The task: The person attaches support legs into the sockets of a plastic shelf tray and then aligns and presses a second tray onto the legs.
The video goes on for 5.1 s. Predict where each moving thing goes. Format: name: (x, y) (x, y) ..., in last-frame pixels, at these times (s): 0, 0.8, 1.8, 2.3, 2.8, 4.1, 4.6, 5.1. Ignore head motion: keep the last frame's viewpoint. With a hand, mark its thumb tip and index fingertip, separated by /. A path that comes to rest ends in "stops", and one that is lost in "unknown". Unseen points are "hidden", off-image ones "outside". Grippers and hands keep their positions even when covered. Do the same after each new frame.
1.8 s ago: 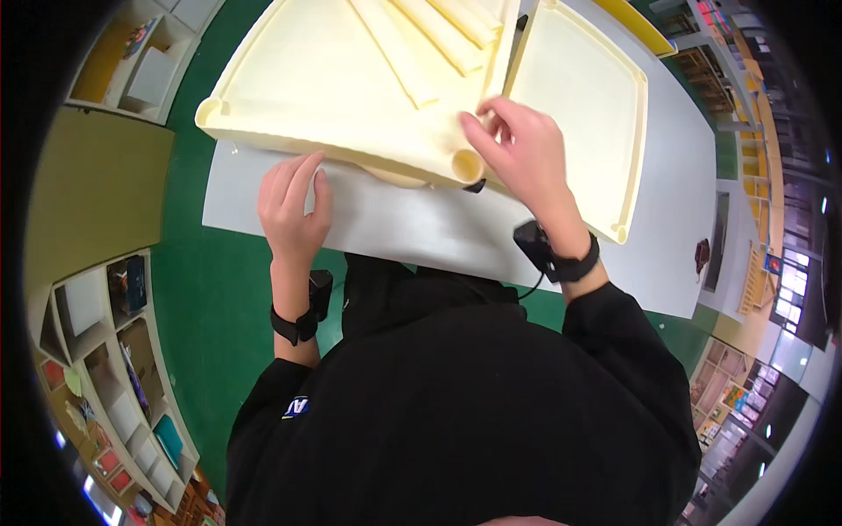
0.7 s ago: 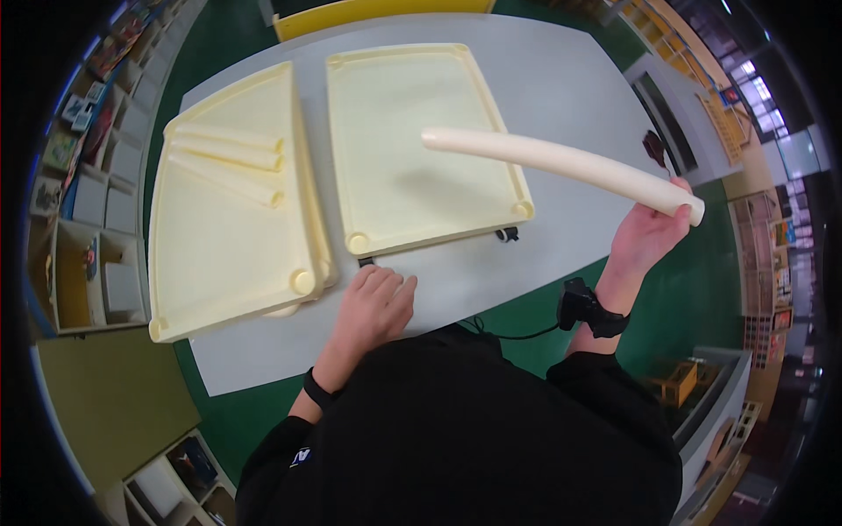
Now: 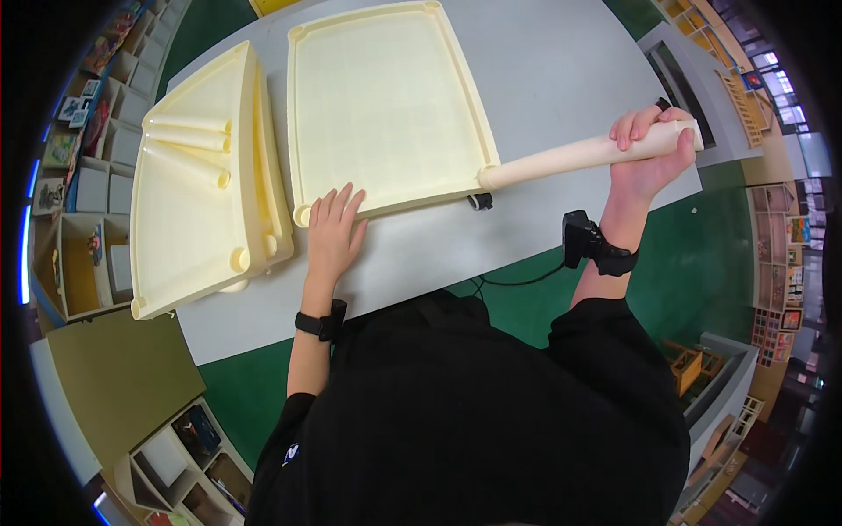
cream plastic tube leg: (589, 153) (568, 134) (540, 118) (538, 119) (539, 127) (558, 139) (556, 145) (569, 148)
left hand: (363, 221)/(362, 192) (361, 225)/(364, 194) (359, 219)/(361, 188) (351, 215)/(345, 191) (349, 219)/(348, 207) (363, 230)/(359, 217) (367, 227)/(360, 218) (364, 233)/(366, 218)
right hand: (690, 128)/(664, 117) (597, 92)/(610, 91) (597, 120)/(589, 99) (585, 86)/(583, 91) (573, 67)/(577, 75) (584, 97)/(589, 117) (591, 82)/(587, 100) (634, 145)/(594, 105)

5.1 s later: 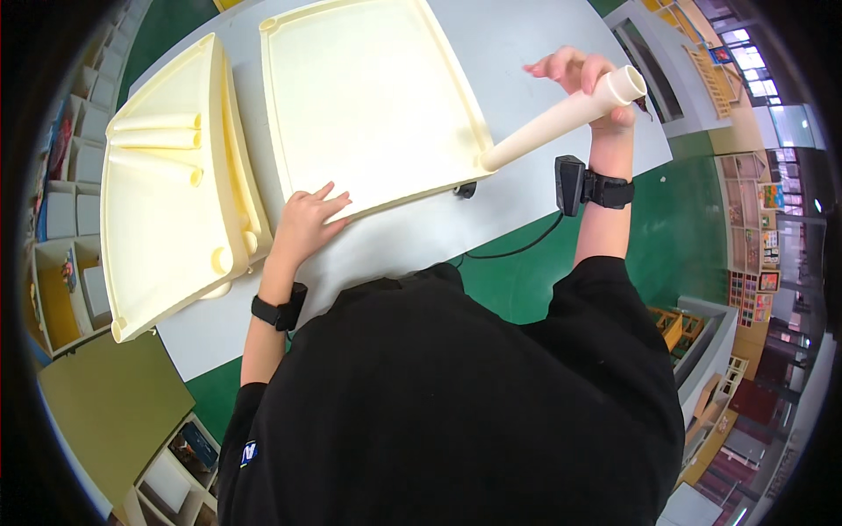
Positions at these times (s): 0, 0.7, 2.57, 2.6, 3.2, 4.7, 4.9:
cream plastic tray with caster wheels: (368, 103) (367, 103) (391, 94) (395, 93) (427, 83) (403, 90) (416, 98)
cream plastic tube leg: (560, 118) (550, 119) (595, 75) (597, 74) (585, 33) outside outside
left hand: (345, 221)/(345, 205) (342, 219)/(338, 204) (484, 254)/(486, 211) (486, 253)/(490, 213) (369, 171)/(373, 134) (163, 242)/(155, 204) (160, 217)/(165, 176)
right hand: (621, 113)/(579, 78) (580, 89)/(570, 97) (629, 34)/(628, 42) (627, 33)/(626, 40) outside (483, 154)/(475, 144) (481, 149)/(474, 141)

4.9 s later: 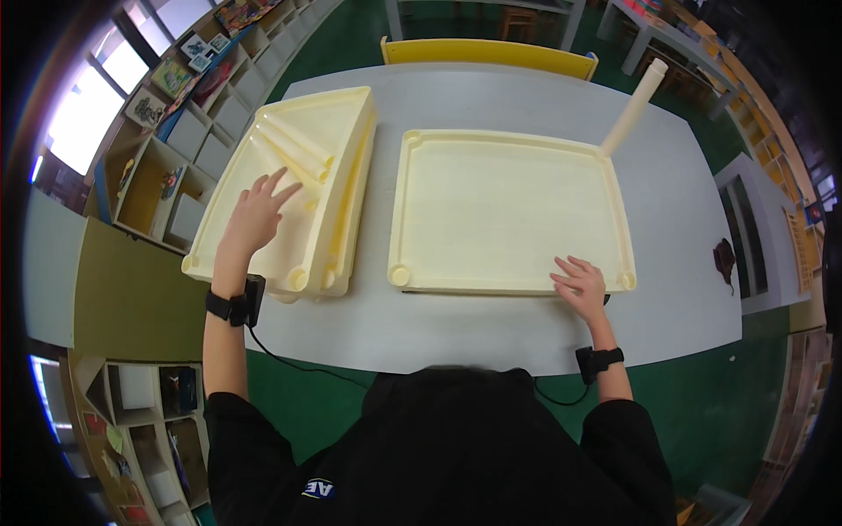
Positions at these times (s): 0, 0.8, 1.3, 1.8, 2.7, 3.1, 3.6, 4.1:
cream plastic tube leg: (279, 166) (285, 151) (242, 95) (326, 84) (384, 91) (456, 102) (356, 97) (393, 88)
left hand: (276, 207)/(294, 180) (266, 146)/(268, 128) (151, 80)/(173, 61) (312, 33)/(304, 48) (397, 87)/(387, 81) (495, 115)/(495, 102) (360, 64)/(351, 70) (410, 51)/(401, 58)
right hand: (558, 287)/(555, 277) (560, 288)/(556, 281) (581, 290)/(576, 288) (608, 264)/(610, 283) (607, 271)/(609, 291) (606, 269)/(606, 288) (610, 261)/(612, 281) (599, 294)/(596, 313)

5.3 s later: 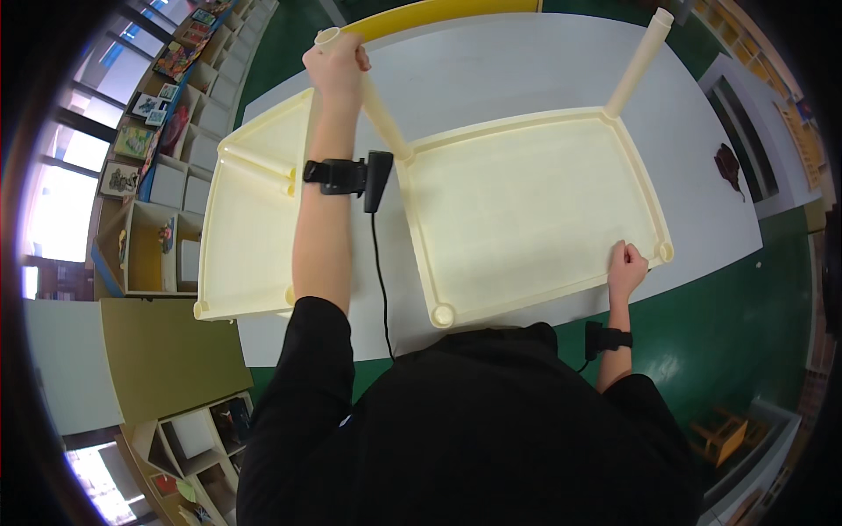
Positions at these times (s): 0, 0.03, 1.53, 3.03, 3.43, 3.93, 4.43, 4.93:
cream plastic tray with caster wheels: (533, 210) (533, 210) (533, 210) (533, 210) (558, 196) (546, 170) (514, 162) (515, 164)
cream plastic tube leg: (370, 100) (373, 101) (383, 97) (369, 112) (390, 120) (397, 159) (416, 180) (410, 171)
left hand: (362, 38)/(360, 52) (360, 36)/(360, 49) (373, 33)/(375, 46) (362, 50)/(362, 68) (380, 47)/(376, 63) (407, 135)/(388, 115) (424, 188)/(401, 170) (437, 146)/(415, 157)
right hand: (621, 242)/(622, 261) (622, 242)/(622, 261) (623, 240)/(623, 257) (624, 237)/(626, 254) (627, 161)/(634, 163) (522, 257)/(527, 218) (494, 239)/(480, 196) unknown

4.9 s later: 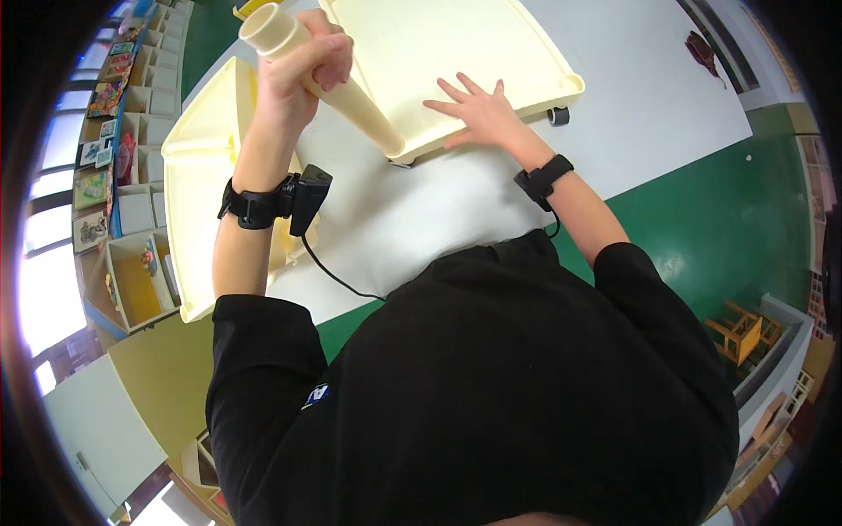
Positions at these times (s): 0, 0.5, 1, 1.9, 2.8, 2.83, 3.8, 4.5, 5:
cream plastic tray with caster wheels: (441, 47) (441, 47) (470, 31) (519, 83) (459, 70) stops
cream plastic tube leg: (335, 89) (341, 103) (333, 101) (302, 60) (260, 16) stops
cream plastic tube leg: (197, 158) (197, 158) (197, 158) (197, 158) (197, 158) (197, 159) (92, 182) (559, 103) (695, 92)
left hand: (334, 38)/(314, 60) (336, 42)/(333, 61) (299, 40)/(305, 53) (282, 10)/(281, 17) (248, 139)/(246, 144) (249, 139)/(247, 144) (158, 196)/(156, 194) (474, 225)/(486, 216) (429, 184)/(430, 136)

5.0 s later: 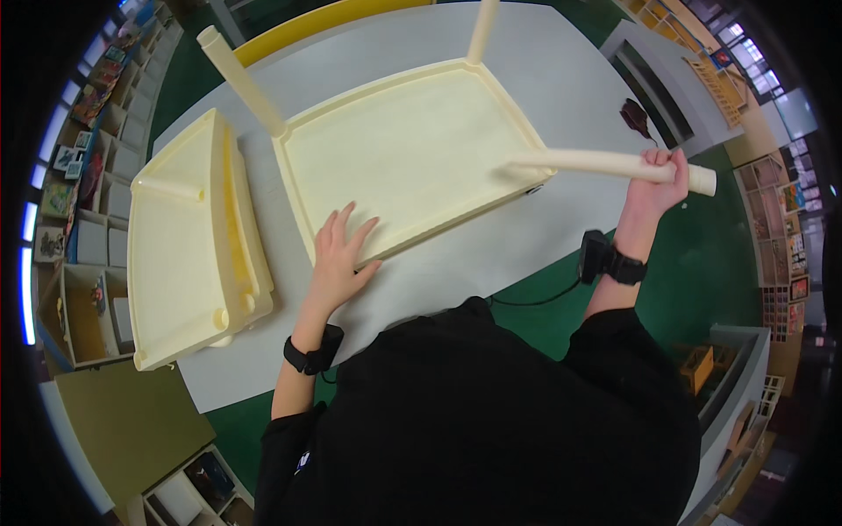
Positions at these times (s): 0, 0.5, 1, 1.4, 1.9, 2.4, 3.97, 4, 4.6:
cream plastic tube leg: (612, 163) (626, 153) (625, 165) (640, 166) (629, 167) (617, 132) (579, 106) stops
left hand: (372, 264)/(375, 220) (364, 264)/(355, 225) (365, 261)/(350, 226) unknown
right hand: (674, 153)/(671, 157) (659, 130)/(663, 140) (666, 145)/(665, 151) (596, 144)/(599, 140) (572, 173)/(568, 171) (566, 164)/(565, 163) (644, 62)/(655, 48) (640, 57)/(639, 38) (593, 57)/(595, 69)

